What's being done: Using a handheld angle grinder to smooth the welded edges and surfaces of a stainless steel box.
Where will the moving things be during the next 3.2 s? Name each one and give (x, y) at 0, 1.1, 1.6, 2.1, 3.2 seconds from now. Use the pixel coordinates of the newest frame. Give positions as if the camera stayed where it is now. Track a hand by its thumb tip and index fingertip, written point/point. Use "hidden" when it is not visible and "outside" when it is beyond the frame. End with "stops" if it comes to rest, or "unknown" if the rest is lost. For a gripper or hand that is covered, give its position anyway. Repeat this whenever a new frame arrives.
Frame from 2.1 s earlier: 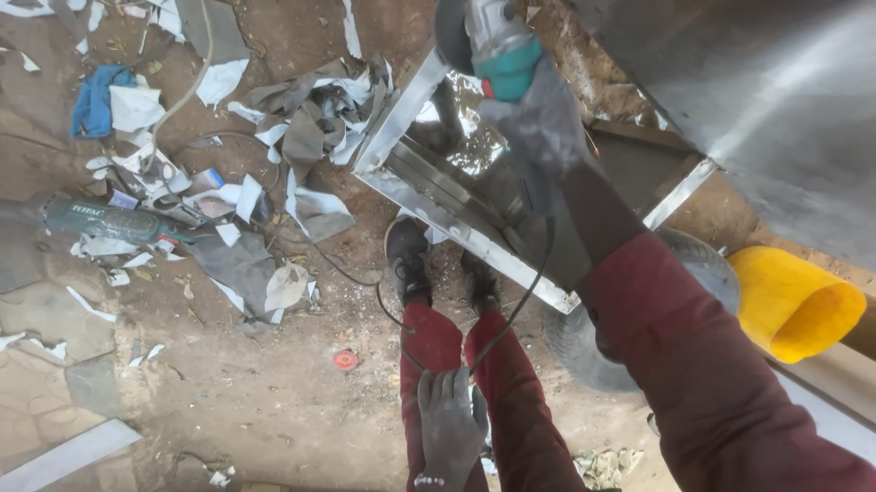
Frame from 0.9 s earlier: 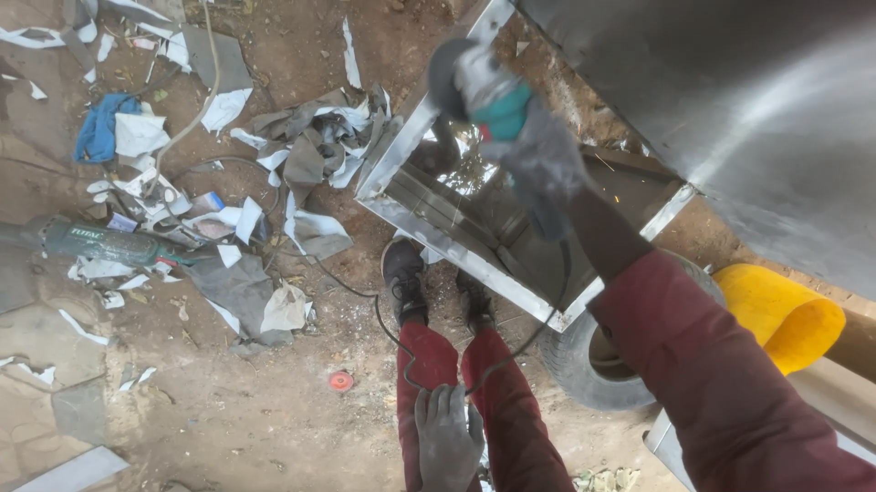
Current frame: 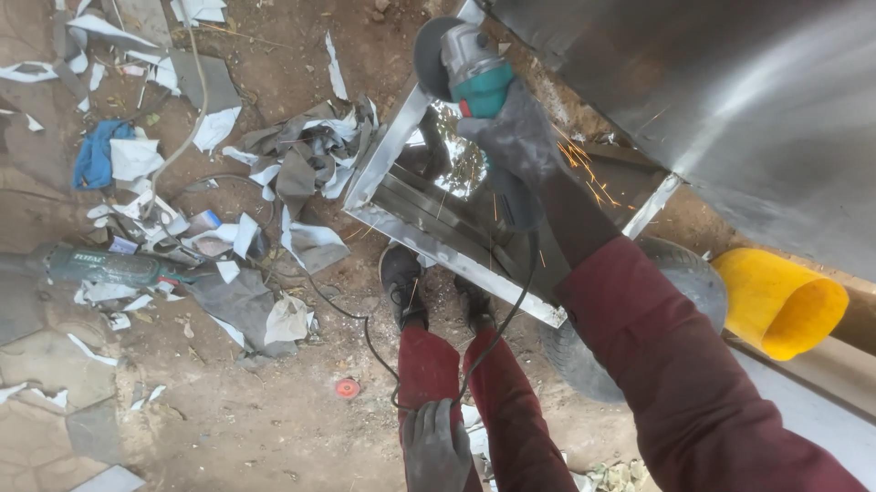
teal and black compact angle grinder: (489, 107) (480, 150) (475, 136) (454, 163) (427, 196)
right hand: (460, 126)/(483, 85) (474, 126)/(469, 121) (462, 110)/(459, 116) (440, 144)/(433, 147) (414, 181)/(408, 182)

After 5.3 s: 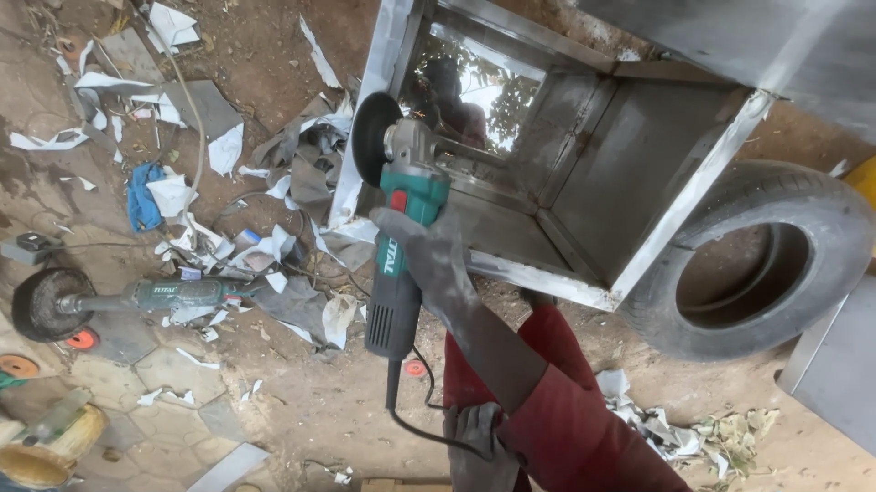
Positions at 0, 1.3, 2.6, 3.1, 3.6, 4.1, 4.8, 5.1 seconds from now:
teal and black compact angle grinder: (405, 219) (423, 163) (448, 90) (452, 135) (457, 139) (414, 186) (424, 167) (394, 250)
right hand: (370, 205)/(391, 197) (392, 167)/(410, 159) (412, 100)/(428, 89) (418, 140)/(439, 107) (426, 136)/(444, 116) (381, 192)/(393, 170) (391, 180)/(408, 157) (350, 258)/(382, 230)

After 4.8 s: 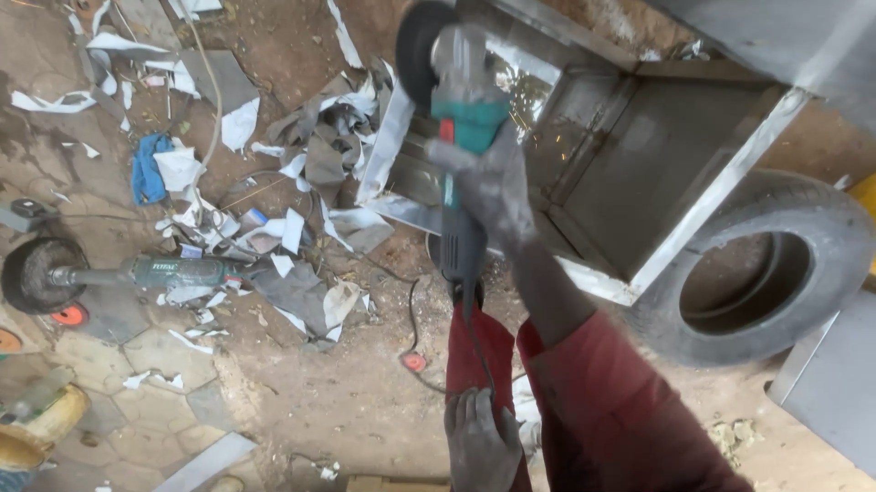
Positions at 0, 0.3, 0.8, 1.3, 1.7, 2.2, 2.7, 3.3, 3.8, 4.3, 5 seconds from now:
teal and black compact angle grinder: (465, 139) (423, 226) (474, 241) (416, 266) (476, 264) (459, 260) (471, 250) (446, 254) (454, 266) (450, 267) (458, 265)
left hand: (502, 410)/(490, 393) (500, 409)/(491, 396) (507, 413)/(496, 395) (498, 414)/(475, 394) (534, 411)/(527, 401) (543, 408)/(535, 398) (539, 406)/(537, 401) (537, 406)/(532, 399) (540, 406)/(536, 400) stops
right hand: (432, 149)/(448, 130) (379, 231)/(410, 206) (441, 227)/(451, 212) (393, 238)/(394, 230) (450, 289)/(482, 239) (441, 288)/(470, 226) (454, 270)/(464, 242) (421, 283)/(448, 233) (437, 292)/(468, 237) (434, 296)/(460, 231) (443, 290)/(462, 226)

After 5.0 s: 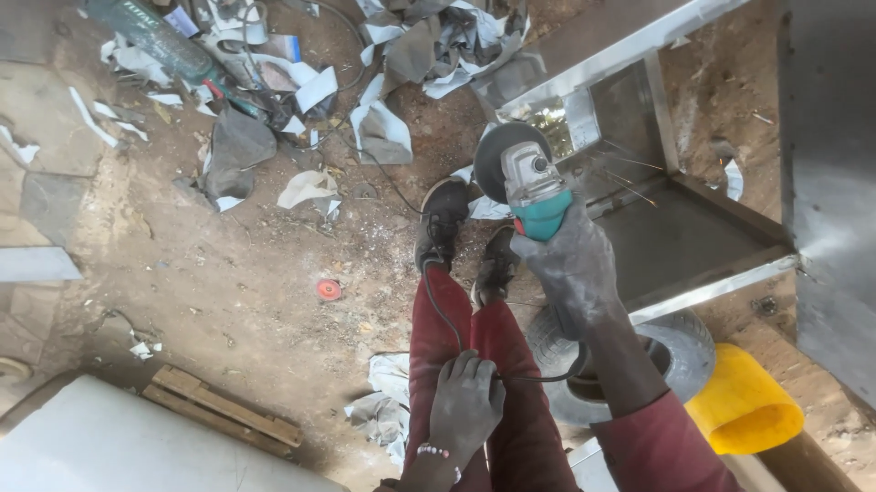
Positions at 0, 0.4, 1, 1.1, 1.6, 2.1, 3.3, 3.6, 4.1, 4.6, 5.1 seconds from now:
teal and black compact angle grinder: (542, 223) (520, 215) (514, 205) (521, 206) (527, 209) (537, 214) (544, 211) (540, 220) (554, 267) stops
left hand: (496, 379)/(492, 375) (493, 379)/(490, 375) (500, 376)/(496, 372) (500, 376)/(497, 372) (500, 375)/(498, 374) (501, 378)/(499, 375) (501, 379)/(498, 373) (501, 381)/(497, 376) (490, 386)/(490, 377) (481, 387)/(482, 380) (471, 385)/(475, 368)
right hand: (519, 235)/(562, 193) (496, 225)/(536, 193) (495, 223)/(532, 186) (501, 224)/(536, 194) (508, 229)/(542, 188) (516, 233)/(551, 200) (526, 222)/(557, 194) (518, 226)/(548, 193) (532, 275)/(569, 245) (539, 270)/(583, 249) (528, 269)/(575, 260)

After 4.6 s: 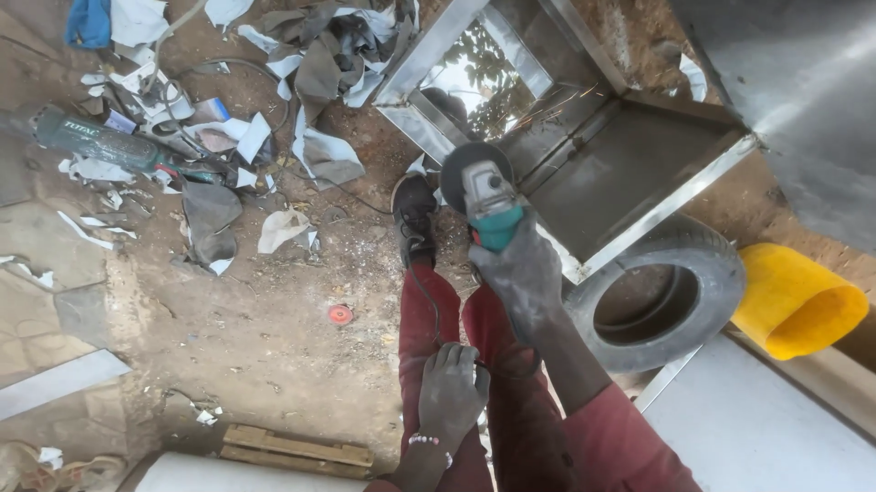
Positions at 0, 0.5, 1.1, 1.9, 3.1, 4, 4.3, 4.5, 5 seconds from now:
teal and black compact angle grinder: (498, 235) (497, 239) (527, 278) (504, 261) (473, 244) (479, 243) (463, 229) (478, 232) (483, 230)
left hand: (477, 368)/(476, 362) (466, 369)/(465, 352) (427, 381)/(427, 354) (332, 344)/(325, 320) (288, 342)/(283, 329) (284, 338)/(278, 327) (279, 335)/(276, 327) stops
right hand: (474, 243)/(517, 208) (466, 245)/(514, 220) (500, 268)/(534, 267) (479, 248)/(519, 260) (445, 233)/(484, 252) (452, 238)/(491, 250) (435, 219)/(482, 234) (450, 235)/(491, 242) (456, 230)/(493, 241)

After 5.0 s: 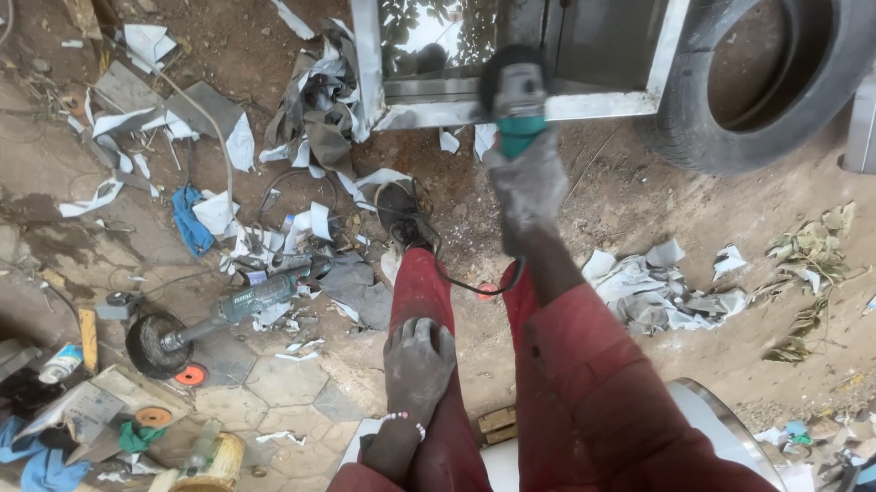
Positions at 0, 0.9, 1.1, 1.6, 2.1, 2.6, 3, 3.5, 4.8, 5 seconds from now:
teal and black compact angle grinder: (520, 139) (601, 132) (615, 110) (599, 88) (608, 75) (671, 60) (719, 57) (705, 99) (676, 63) (693, 60)
left hand: (442, 330)/(435, 327) (459, 329)/(453, 328) (455, 322)/(450, 323) (457, 293)/(453, 293) (521, 262)/(505, 249) (746, 90)/(726, 134) (857, 63)/(801, 125) (774, 225)/(728, 220) (804, 41)/(805, 74) (808, 22)/(824, 53)
right hand: (498, 159)/(536, 140) (574, 151)/(583, 125) (585, 131)/(609, 121) (572, 113)/(593, 97) (576, 102)/(592, 86) (639, 59)/(645, 70) (684, 60)/(685, 63) (666, 111)/(673, 104) (635, 74)/(651, 76) (650, 69)/(672, 61)

